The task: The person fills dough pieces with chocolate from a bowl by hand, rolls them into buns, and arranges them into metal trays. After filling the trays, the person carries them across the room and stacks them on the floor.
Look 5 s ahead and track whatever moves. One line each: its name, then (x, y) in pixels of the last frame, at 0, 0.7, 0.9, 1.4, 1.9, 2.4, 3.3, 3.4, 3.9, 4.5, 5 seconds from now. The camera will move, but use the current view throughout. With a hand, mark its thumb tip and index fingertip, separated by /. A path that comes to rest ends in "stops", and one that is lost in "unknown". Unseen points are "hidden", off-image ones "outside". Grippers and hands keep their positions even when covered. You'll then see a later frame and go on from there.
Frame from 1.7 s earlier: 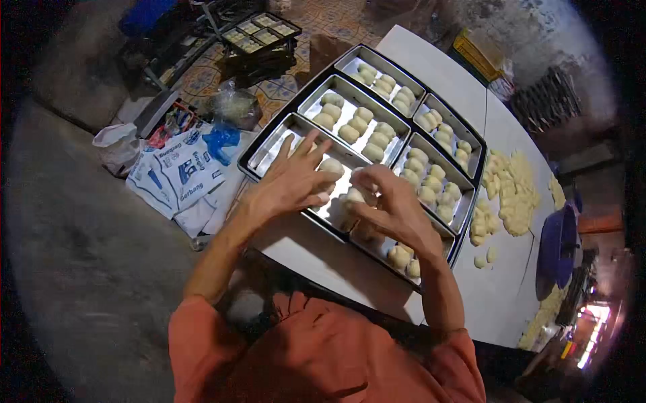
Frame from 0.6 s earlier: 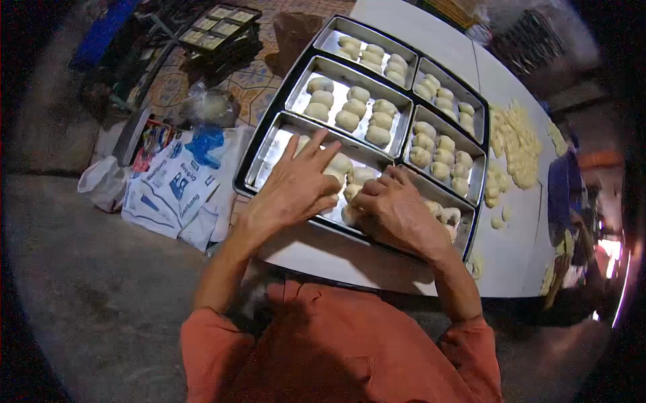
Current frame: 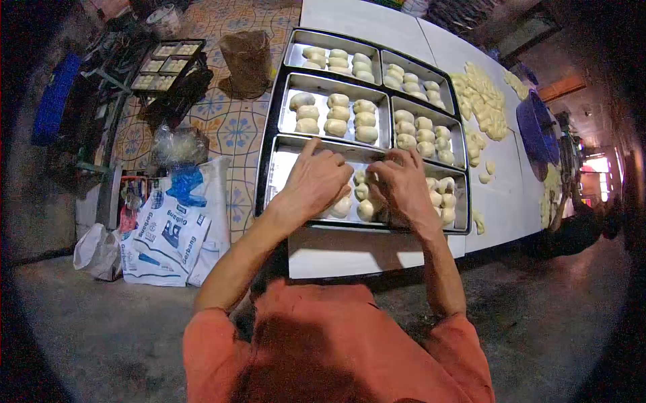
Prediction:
metal tray of six pans with buns: (373, 128) (373, 128) (373, 128) (372, 134) (367, 135) (377, 137) (370, 123) (365, 109) (232, 43) (175, 49) (165, 48)
row of three dough buns: (341, 199) (341, 186) (339, 187) (339, 187) (339, 187) (342, 195) (326, 214) stops
left hand: (344, 188)/(346, 174) (333, 205)/(339, 198) (331, 211)/(339, 188) (288, 151)/(275, 128) (293, 169)/(276, 116) (338, 206)/(341, 195) (276, 124)/(281, 124) (263, 111)/(270, 112) (164, 78)/(176, 79) (144, 97)/(148, 113) (149, 88)/(146, 99)
right hand: (377, 179)/(372, 171) (366, 211)/(375, 202) (388, 212)/(391, 199) (461, 185)/(465, 193) (460, 186)/(468, 196) (459, 187)/(466, 194) (461, 184)/(458, 182) (462, 185)/(462, 181) (376, 97)/(405, 101) (230, 17)/(235, 17) (197, 22)/(201, 25)

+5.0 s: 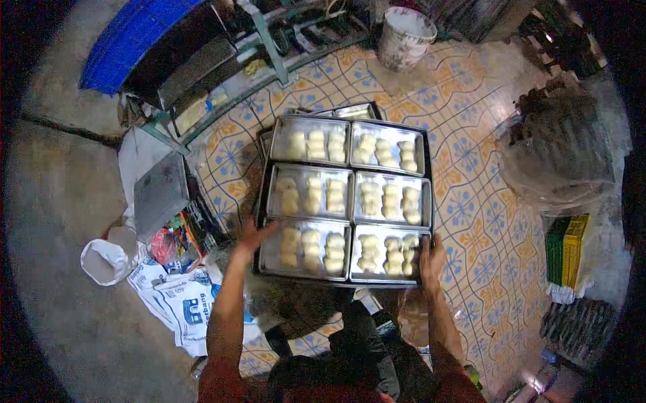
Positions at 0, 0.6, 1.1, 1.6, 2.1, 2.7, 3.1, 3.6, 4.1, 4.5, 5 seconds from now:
metal tray of six pans with buns: (348, 197) (335, 169) stops
left hand: (273, 228)/(261, 219) (275, 215)/(252, 196) (273, 299)/(271, 287) (218, 366)/(218, 360) (224, 370)/(224, 362) outside outside outside outside outside outside
right hand: (426, 238)/(424, 238) (395, 217)/(401, 217) (393, 325)/(396, 320) outside/(314, 402) outside outside outside outside outside outside outside

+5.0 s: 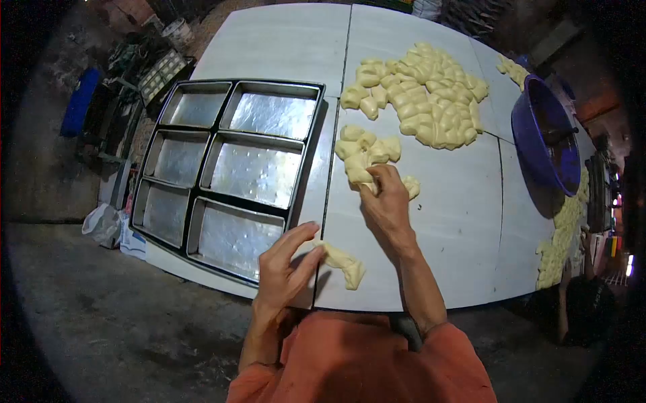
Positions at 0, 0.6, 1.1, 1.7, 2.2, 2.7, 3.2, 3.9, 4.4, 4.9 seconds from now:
small dough piece: (355, 164) (363, 244) (428, 246) (443, 242) (454, 240) (466, 239) (477, 230) (530, 225) (545, 141) (540, 150)
small dough piece: (358, 175) (364, 258) (414, 257) (437, 256) (431, 254) (425, 253) (420, 252) stops
small dough piece: (365, 185) (370, 271) (402, 266) hidden hidden hidden (410, 258) stops
left hand: (320, 250)/(313, 225) (333, 247)/(326, 227) (419, 266)/(407, 242) (439, 256)/(439, 224) (439, 249)/(431, 244) (441, 250)/(439, 247) (476, 242)/(465, 224) (532, 233)/(517, 187) (483, 217)/(476, 201) (480, 224)/(475, 209)
right hand: (368, 188)/(371, 170) (382, 251)/(389, 231) (425, 249)/(419, 231) (441, 241)/(434, 232) (448, 248)/(442, 235) (457, 245)/(455, 237) (476, 232)/(469, 217) (538, 216)/(528, 206) (541, 141)/(540, 138) (535, 152)/(532, 153)

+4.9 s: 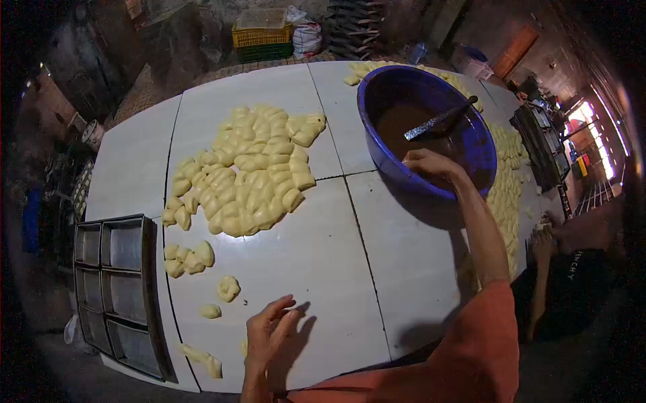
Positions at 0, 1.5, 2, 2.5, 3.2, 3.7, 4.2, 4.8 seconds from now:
small dough piece: (408, 161) (274, 296) (286, 306) (301, 312) stops
small dough piece: (244, 348) (244, 348) (244, 348) (244, 348) (273, 343) (276, 322) (258, 342) (261, 341)
left hand: (295, 314)/(290, 297) (254, 309)/(258, 294) (279, 323)/(279, 308) (231, 331)/(223, 316) (256, 355)/(252, 344) (267, 358)/(227, 332) (252, 350)/(254, 339) (252, 344)/(258, 341)
right hand: (402, 167)/(403, 168) (275, 320)/(264, 302) (275, 304)/(282, 297) (296, 323)/(296, 310) (273, 343)/(273, 338) (282, 322)/(278, 308) (263, 344)/(260, 335) (261, 348)/(272, 348)

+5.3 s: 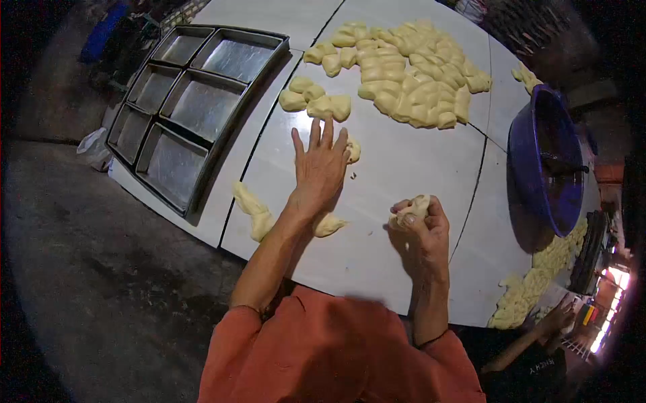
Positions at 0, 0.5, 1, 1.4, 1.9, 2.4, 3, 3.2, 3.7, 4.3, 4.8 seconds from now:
small dough piece: (416, 210) (421, 204) (481, 210) (563, 180) (560, 173) (557, 166) (425, 168) (411, 163) (409, 175) (406, 194) (428, 197)
left hand: (346, 154)/(340, 129) (400, 208)/(400, 200) (468, 238)/(447, 163) (432, 207)/(437, 187) (425, 202)/(426, 190) (455, 199)/(454, 189) (404, 166)/(404, 158) (408, 167)/(405, 159) (409, 183)/(408, 171) (408, 196)/(410, 191) (395, 237)/(393, 206)
right hand: (409, 215)/(413, 200) (412, 204)/(409, 186) (454, 209)/(450, 196) (564, 178)/(562, 173) (517, 162)/(515, 154) (562, 153)/(558, 150) (412, 184)/(428, 153) (407, 176)/(409, 166) (410, 193)/(409, 176) (410, 185)/(413, 187) (439, 199)/(440, 190)

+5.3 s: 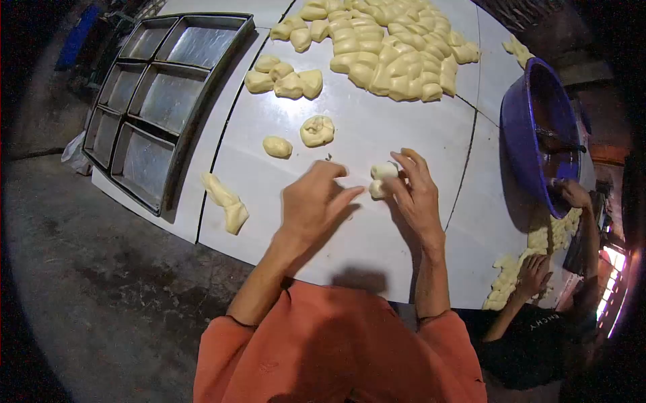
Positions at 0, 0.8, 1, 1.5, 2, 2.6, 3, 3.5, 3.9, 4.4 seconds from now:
small dough piece: (380, 189) (364, 202) stops
small dough piece: (385, 171) (366, 185) stops
small dough piece: (310, 209) (329, 203) (338, 206) (339, 211) (346, 212) (384, 207) (368, 198) (379, 197) (463, 172) (523, 126)
left hand: (359, 195)/(339, 174) (313, 220)/(316, 206) (319, 220)/(317, 201) (326, 212)/(325, 207) (335, 214)/(335, 206) (280, 152)/(272, 123) (365, 209)/(364, 196) (393, 207)/(383, 159) (437, 224)/(432, 172) (378, 191)/(378, 176)
right hand: (390, 179)/(397, 158) (327, 219)/(326, 197) (339, 213)/(336, 196) (340, 219)/(339, 211) (338, 219)/(338, 209) (373, 210)/(373, 194) (373, 203)/(369, 167) (379, 205)/(382, 191) (490, 168)/(487, 158) (517, 129)/(515, 125)

